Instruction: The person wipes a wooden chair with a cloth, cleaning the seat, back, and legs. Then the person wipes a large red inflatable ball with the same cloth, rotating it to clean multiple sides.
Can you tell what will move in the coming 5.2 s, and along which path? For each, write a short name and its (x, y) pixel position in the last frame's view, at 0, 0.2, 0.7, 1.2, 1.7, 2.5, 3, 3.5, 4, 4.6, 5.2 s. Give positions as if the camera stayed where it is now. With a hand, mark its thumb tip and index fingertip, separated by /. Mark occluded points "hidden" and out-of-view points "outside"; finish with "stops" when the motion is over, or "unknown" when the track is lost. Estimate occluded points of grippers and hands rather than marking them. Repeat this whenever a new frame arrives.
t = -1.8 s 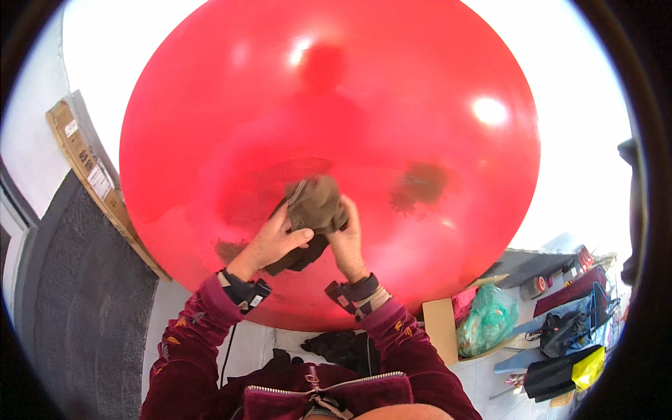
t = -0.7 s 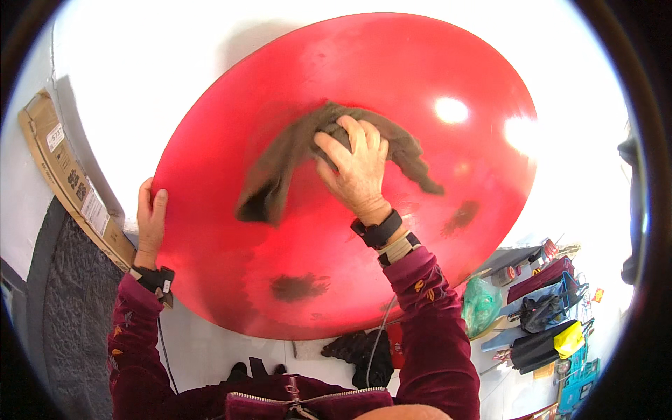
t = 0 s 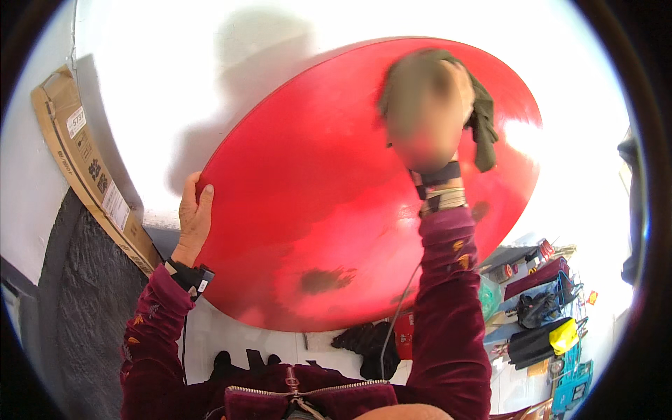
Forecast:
olive-brown cloth: (436, 94) (341, 113) (356, 99) (434, 66) (252, 185) (331, 183) (381, 139) (281, 222) (459, 198) (391, 237) (387, 215)
large round red tabletop: (368, 189) (365, 192) (363, 190) (355, 191) (340, 194) (353, 199) (364, 197) (372, 189) (369, 179) (347, 188) (347, 188)
left hand: (209, 186)/(208, 175) (209, 187)/(210, 176) (207, 187)/(211, 176) (208, 189)/(211, 180) (178, 181)/(206, 172) (203, 193)/(208, 187) (200, 192)/(205, 186) (198, 194)/(203, 189) (187, 195)/(190, 188) (183, 194)/(183, 186) (182, 194)/(181, 186)
right hand: (428, 84)/(433, 66) (308, 129)/(311, 101) (365, 98)/(368, 78) (439, 63)/(449, 48) (213, 202)/(209, 194) (325, 194)/(314, 184) (369, 133)/(376, 118) (266, 241)/(258, 237) (464, 207)/(473, 199) (394, 241)/(408, 231) (404, 215)/(418, 200)

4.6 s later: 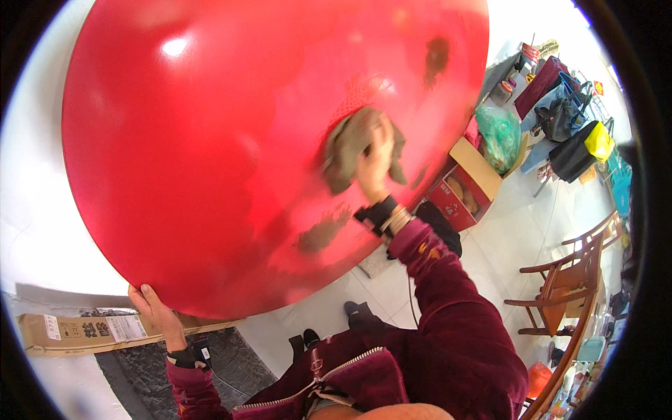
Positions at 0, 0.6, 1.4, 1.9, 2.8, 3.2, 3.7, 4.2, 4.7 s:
olive-brown cloth: (355, 147) (320, 139) (358, 165) (335, 199) (361, 175) (309, 231) (383, 106) (225, 274) (231, 105)
large round red tabletop: (273, 131) (273, 131) (267, 154) (264, 160) (264, 173) (257, 174) (254, 180) (247, 182) (225, 187)
left hand: (142, 287)/(139, 277) (142, 287)/(139, 277) (136, 288)/(133, 279) (135, 288)/(130, 279) (132, 286)/(130, 279) (136, 283)/(133, 272) (141, 283)/(139, 273) (147, 282)/(146, 270) (153, 277)/(152, 265)
right hand: (361, 148)/(368, 127) (342, 122)/(343, 96) (361, 166)/(377, 147) (348, 192)/(358, 172) (363, 184)/(383, 168) (317, 237)/(329, 221) (391, 57)/(401, 46) (208, 293)/(200, 292) (256, 68)/(236, 41)

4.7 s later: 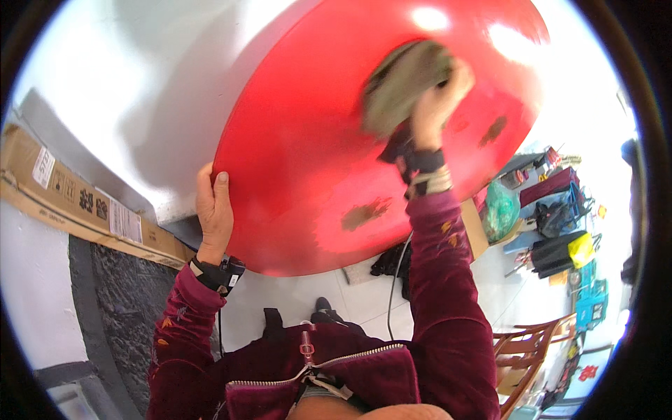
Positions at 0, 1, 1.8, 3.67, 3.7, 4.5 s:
olive-brown cloth: (404, 84) (338, 193) (341, 248) (369, 257) (371, 258) (374, 296)
large round red tabletop: (368, 131) (374, 148) (368, 185) stops
left hand: (221, 174)/(223, 163) (221, 167)/(222, 154) (320, 217)/(335, 209) (352, 231)/(355, 227) (353, 230)/(357, 227) (325, 272)/(337, 271)
right hand: (433, 76)/(445, 57) (426, 169)/(405, 147) (392, 233)/(359, 211) (417, 243)/(414, 239) (420, 243)/(415, 240) (427, 290)/(417, 287)

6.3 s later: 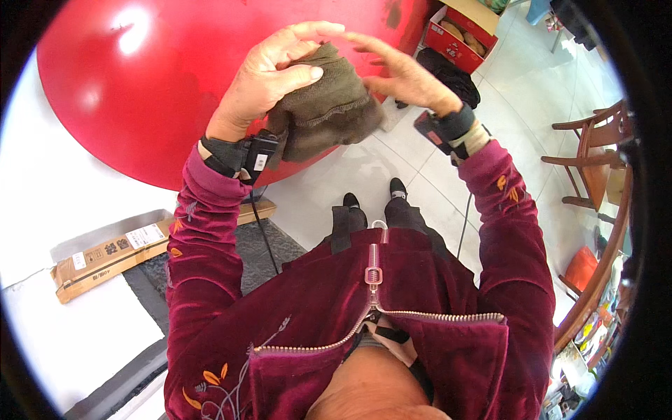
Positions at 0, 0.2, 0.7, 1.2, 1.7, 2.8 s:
olive-brown cloth: (323, 105) (318, 112) (341, 78) (309, 72) (324, 79) (392, 74)
left hand: (317, 71)/(334, 31) (301, 81)/(323, 42) (290, 81)/(288, 69) (280, 39)/(295, 31) (286, 37)/(298, 22) (331, 122)/(338, 86)
right hand: (375, 83)/(362, 43) (350, 100)/(338, 78) (414, 48)/(407, 25) (369, 182)/(360, 156) (394, 82)/(381, 80) (444, 35)/outside

